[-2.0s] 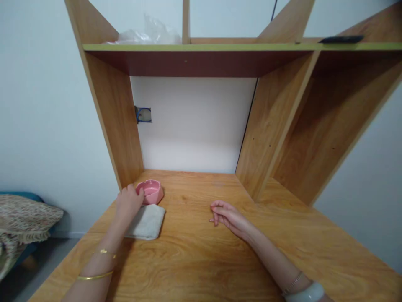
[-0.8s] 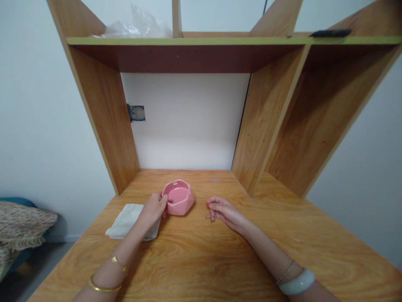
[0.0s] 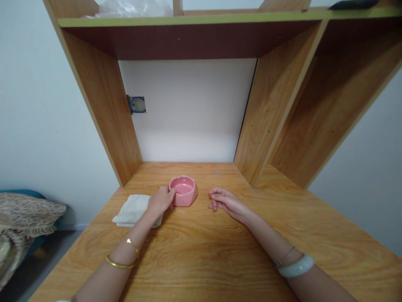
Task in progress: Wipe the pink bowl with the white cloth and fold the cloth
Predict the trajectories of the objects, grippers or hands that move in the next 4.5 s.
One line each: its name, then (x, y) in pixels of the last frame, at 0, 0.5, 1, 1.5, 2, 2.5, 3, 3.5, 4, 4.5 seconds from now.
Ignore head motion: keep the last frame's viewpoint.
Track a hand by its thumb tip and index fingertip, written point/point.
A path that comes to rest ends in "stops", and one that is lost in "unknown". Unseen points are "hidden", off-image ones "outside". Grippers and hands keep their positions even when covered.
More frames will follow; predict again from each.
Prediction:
pink bowl: (183, 190) (183, 190) (183, 190) (183, 190) (183, 190) (183, 190) (183, 191) (191, 201) (194, 200) (198, 198)
white cloth: (136, 211) (136, 211) (148, 216) (186, 234) (207, 216) (206, 214) (212, 212) (212, 208) (214, 211) (217, 213)
left hand: (173, 190)/(174, 201) (149, 191)/(148, 194) (144, 206)/(138, 208) (181, 216)/(172, 220) (168, 193)/(169, 200) unknown
right hand: (210, 196)/(212, 196) (210, 196)/(211, 196) (207, 197)/(209, 198) (191, 253)/(188, 225) (217, 202)/(216, 203) (208, 201)/(209, 197) (221, 189)/(220, 192) (215, 193)/(203, 189) (210, 198)/(212, 176) (214, 196)/(214, 180)

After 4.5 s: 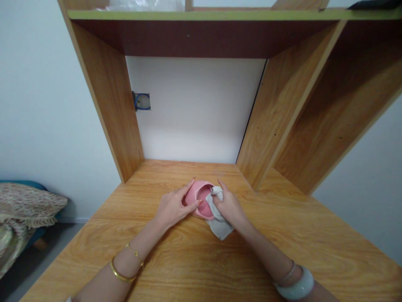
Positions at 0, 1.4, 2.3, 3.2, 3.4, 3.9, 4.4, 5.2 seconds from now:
pink bowl: (200, 199) (204, 204) (202, 193) (202, 203) (203, 197) (203, 191) (202, 201) (201, 203)
white cloth: (219, 215) (221, 224) (216, 227) (217, 231) (215, 228) (216, 226) (217, 230) (216, 232)
left hand: (200, 201)/(193, 181) (207, 218)/(197, 187) (206, 212)/(193, 186) (201, 211)/(194, 182) (202, 205)/(190, 180) (209, 211)/(191, 181) (200, 213)/(193, 183) (198, 204)/(188, 179)

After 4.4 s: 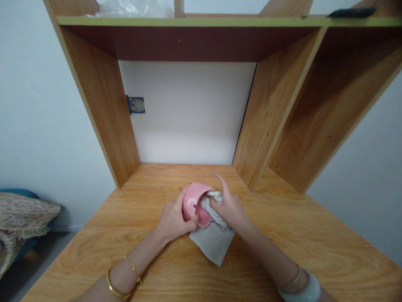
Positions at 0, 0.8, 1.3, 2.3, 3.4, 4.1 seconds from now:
pink bowl: (197, 204) (196, 205) (196, 207) (195, 211) (198, 195) (194, 211)
left hand: (196, 216)/(189, 186) (193, 207)/(184, 181) unknown
right hand: (212, 199)/(215, 176) (212, 203)/(210, 180) (210, 198)/(209, 181) (212, 206)/(207, 180) (212, 199)/(215, 179) (211, 207)/(208, 179)

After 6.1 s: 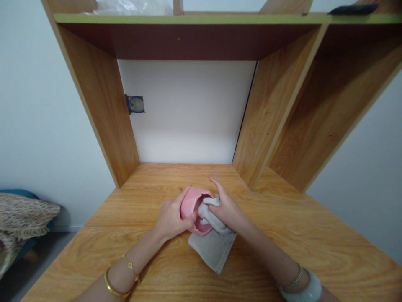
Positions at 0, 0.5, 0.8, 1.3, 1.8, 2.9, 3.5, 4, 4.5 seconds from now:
pink bowl: (195, 209) (198, 212) (199, 212) (200, 195) (198, 209) (191, 189) (218, 186) (227, 186) (227, 186)
left hand: (193, 214)/(189, 188) (197, 219)/(193, 189) (200, 217)/(194, 188) (206, 216)/(184, 182) (196, 219)/(190, 186) (187, 192)/(176, 179) (197, 203)/(191, 188) (203, 214)/(204, 217) unknown
right hand: (212, 206)/(209, 180) (212, 203)/(211, 174) (214, 204)/(208, 179) (215, 198)/(216, 177) (214, 201)/(215, 174) (207, 193)/(205, 184) (230, 188)/(226, 178) (239, 185)/(235, 180) (227, 182)/(224, 175)

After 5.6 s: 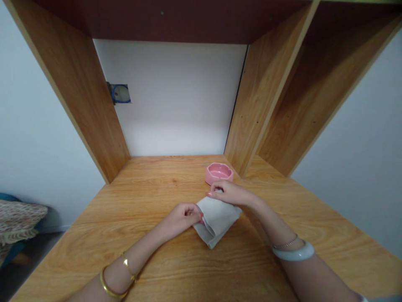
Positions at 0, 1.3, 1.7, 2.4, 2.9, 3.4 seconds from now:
white cloth: (217, 218) (227, 209) (231, 203) (234, 200) stops
left hand: (205, 214)/(201, 223) (193, 211)/(200, 208) (190, 213)/(199, 211) (189, 207)/(196, 208) (185, 196)/(182, 205) (180, 200)/(177, 208)
right hand: (207, 194)/(213, 197) (232, 208)/(225, 201) (237, 203)/(229, 195) (228, 193)/(228, 193) (199, 205)/(203, 209) (196, 211)/(198, 215)

